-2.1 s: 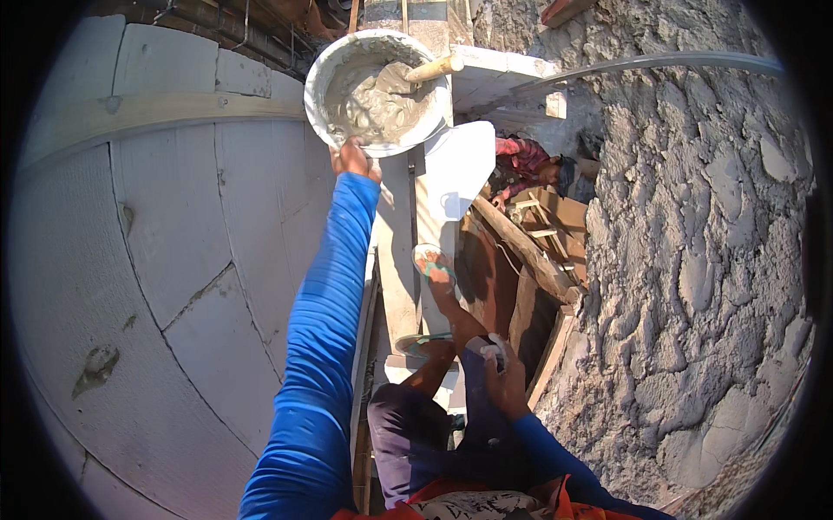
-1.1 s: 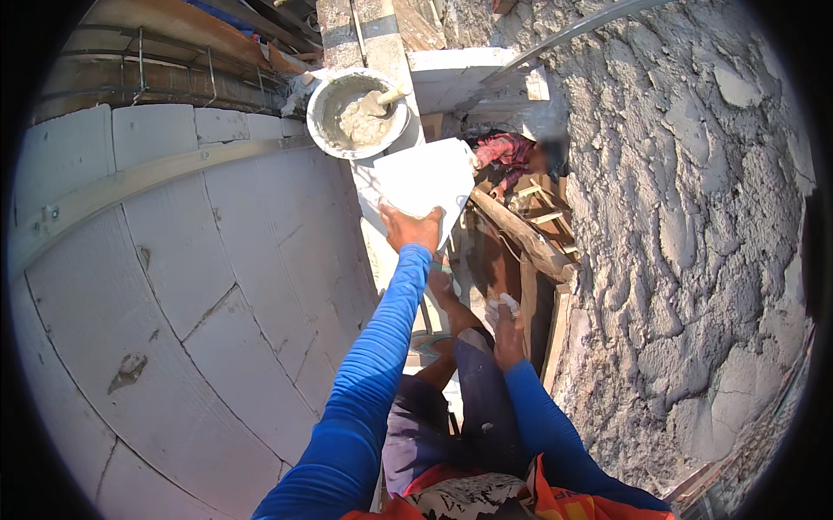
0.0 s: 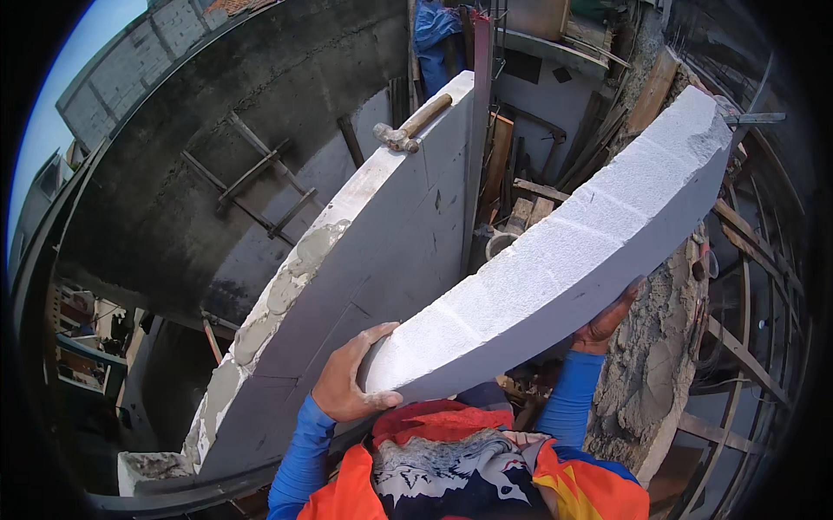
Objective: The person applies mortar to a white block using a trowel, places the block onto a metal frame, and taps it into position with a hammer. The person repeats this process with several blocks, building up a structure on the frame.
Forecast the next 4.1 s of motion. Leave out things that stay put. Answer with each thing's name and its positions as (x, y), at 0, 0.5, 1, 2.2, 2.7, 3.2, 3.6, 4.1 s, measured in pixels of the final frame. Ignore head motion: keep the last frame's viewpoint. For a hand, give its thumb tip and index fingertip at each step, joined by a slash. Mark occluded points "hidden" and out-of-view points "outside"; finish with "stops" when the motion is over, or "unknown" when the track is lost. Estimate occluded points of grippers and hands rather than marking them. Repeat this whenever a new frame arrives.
white aerated concrete block: (566, 266) (292, 162) (183, 343) (184, 379) (187, 376) (186, 379) (185, 384) (182, 395)
left hand: (411, 406)/(392, 326) (341, 333)/(331, 271) (253, 367)/(225, 359) (245, 354)/(218, 406) (249, 355)/(222, 408) (248, 359)/(224, 410) (244, 364)/(223, 413) (236, 384)/(211, 428)
right hand: (637, 284)/(619, 250) (407, 274)/(419, 56) (144, 371)/(86, 268) (167, 371)/(122, 365) (174, 372)/(128, 364) (173, 380)/(128, 371) (174, 394)/(129, 369) (172, 395)/(130, 374)

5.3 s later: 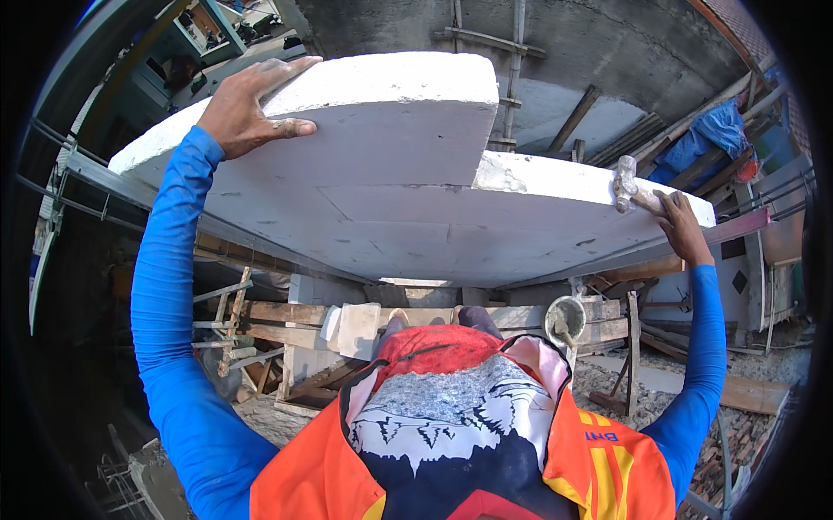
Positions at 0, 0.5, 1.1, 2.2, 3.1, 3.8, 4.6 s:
white aerated concrete block: (371, 120) (363, 123) (360, 133) (373, 124) (380, 122) (342, 136) (237, 150)
hammer with wooden handle: (644, 196) (562, 196) (553, 193) (539, 199) (460, 257) (272, 259) (171, 44)
left hand: (305, 139)/(305, 62) (309, 135)/(311, 59) (318, 129)/(313, 54) (305, 144)/(309, 61) (306, 146)/(303, 65) (222, 162)/(227, 82) (217, 151)/(184, 130)
right hand: (661, 220)/(658, 188) (563, 216)/(548, 218) (539, 215)/(527, 220) (533, 202)/(518, 206) (482, 270)/(458, 229) (300, 264)/(275, 228) (155, 94)/(207, 21)

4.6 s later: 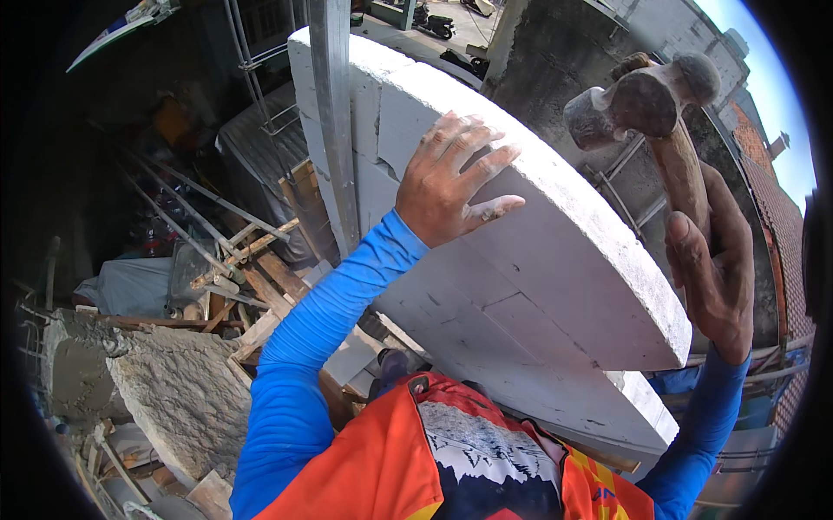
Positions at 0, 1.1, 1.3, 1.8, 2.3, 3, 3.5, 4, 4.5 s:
white aerated concrete block: (534, 227) (519, 213) (518, 217) (536, 242) (556, 249) (559, 257) (555, 279) stops
hammer with wooden handle: (670, 149) (485, 54) (497, 48) (697, 198) (694, 249) (706, 273) (681, 201) (787, 348) (702, 368)
left hand: (519, 207)/(517, 150) (576, 250)/(583, 195) (576, 247)/(580, 192) (510, 199)/(550, 136) (496, 190)/(546, 137) (500, 191)/(545, 127) (516, 188)/(541, 115) (456, 266)/(441, 235) (537, 307)/(524, 268)
right hand: (677, 224)/(680, 165) (496, 76)/(510, 52) (497, 79)/(513, 49) (696, 239)/(700, 207) (695, 299)/(713, 262) (705, 286)/(715, 262) (695, 243)/(707, 206) (754, 339)/(776, 313) (677, 372)/(703, 338)

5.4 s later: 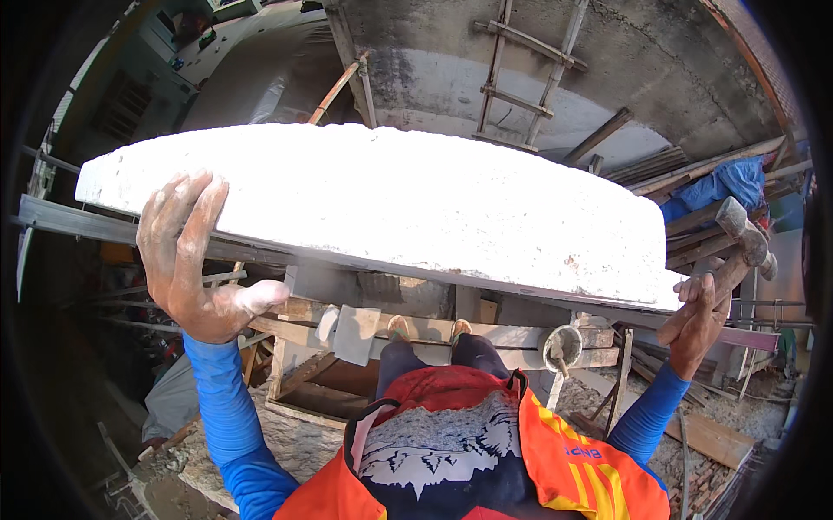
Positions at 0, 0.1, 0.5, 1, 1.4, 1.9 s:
hammer with wooden handle: (729, 270) (702, 259) (662, 277) (662, 278) (657, 279) (650, 269)
left hand: (291, 293)/(204, 183) (295, 283)/(206, 188) (226, 263)/(168, 231) (208, 250)/(152, 217) (233, 255)/(174, 211) (302, 268)/(214, 204)
right hand: (711, 279)/(712, 263) (683, 277)/(680, 263) (641, 294)/(639, 283) (638, 294)/(635, 286) (638, 294)/(634, 287) (634, 288)/(628, 278)

